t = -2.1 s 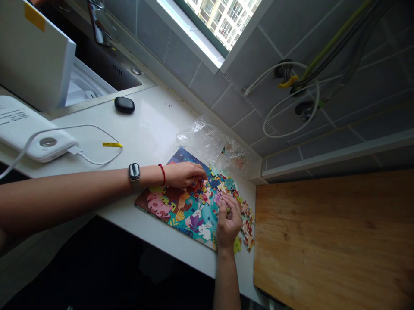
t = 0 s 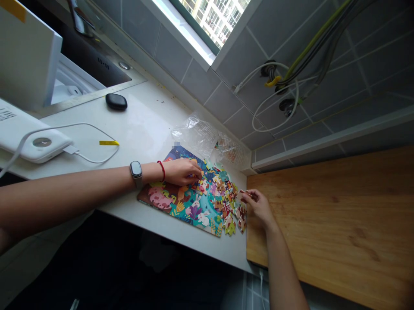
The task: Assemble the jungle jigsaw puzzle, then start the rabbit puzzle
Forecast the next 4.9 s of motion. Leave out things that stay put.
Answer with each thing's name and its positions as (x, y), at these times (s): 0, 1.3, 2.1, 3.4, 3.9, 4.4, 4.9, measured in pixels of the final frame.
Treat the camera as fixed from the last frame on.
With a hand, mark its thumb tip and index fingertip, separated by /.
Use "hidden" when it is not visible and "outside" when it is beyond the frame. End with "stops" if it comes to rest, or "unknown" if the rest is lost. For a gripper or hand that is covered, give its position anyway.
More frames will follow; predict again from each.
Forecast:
pink and brown puzzle piece: (244, 193) (216, 194) (213, 193) (204, 207) stops
left hand: (196, 179)/(199, 184) (196, 182)/(199, 186) (194, 187)/(195, 191) (194, 187)/(195, 190) (195, 186)/(195, 190) (196, 185)/(199, 188) (206, 174)/(208, 173)
right hand: (241, 194)/(246, 194) (220, 192)/(224, 190) (218, 193)/(224, 199) (217, 203)/(217, 200) (228, 201)/(234, 195) (230, 204)/(236, 194) (213, 205)/(211, 187)

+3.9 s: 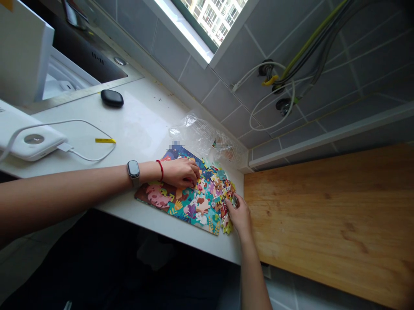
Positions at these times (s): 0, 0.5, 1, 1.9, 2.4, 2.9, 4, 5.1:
left hand: (193, 185)/(194, 188) (195, 184)/(197, 186) (205, 172)/(206, 172) (203, 168)/(202, 170) (203, 165)/(204, 165) (201, 166)/(197, 166) (201, 186)/(195, 183) (202, 181)/(203, 176)
right hand: (226, 199)/(232, 193) (228, 202)/(233, 192) (211, 202)/(209, 185) (212, 181)/(205, 167) (210, 179)/(208, 165) (203, 195)/(199, 187) (201, 202)/(204, 196) (231, 215)/(234, 209)

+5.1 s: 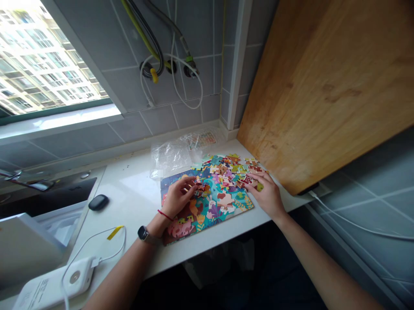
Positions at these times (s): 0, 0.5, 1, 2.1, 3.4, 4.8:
red and white puzzle piece: hidden (239, 167) (198, 175) (198, 176) (197, 175) (200, 177)
left hand: (197, 186)/(197, 180) (197, 186)/(197, 187) (199, 186)/(194, 184) (201, 187)/(197, 178) (198, 184)/(194, 176) (203, 199)/(200, 184)
right hand: (247, 181)/(246, 174) (238, 165)/(239, 165) (197, 174)/(195, 173) (197, 175)/(200, 176) (199, 177)/(195, 171) (201, 179)/(199, 177)

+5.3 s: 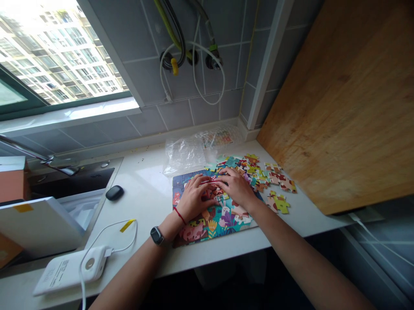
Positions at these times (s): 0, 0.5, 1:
left hand: (218, 203)/(216, 187) (199, 182)/(203, 177) (201, 188)/(210, 182)

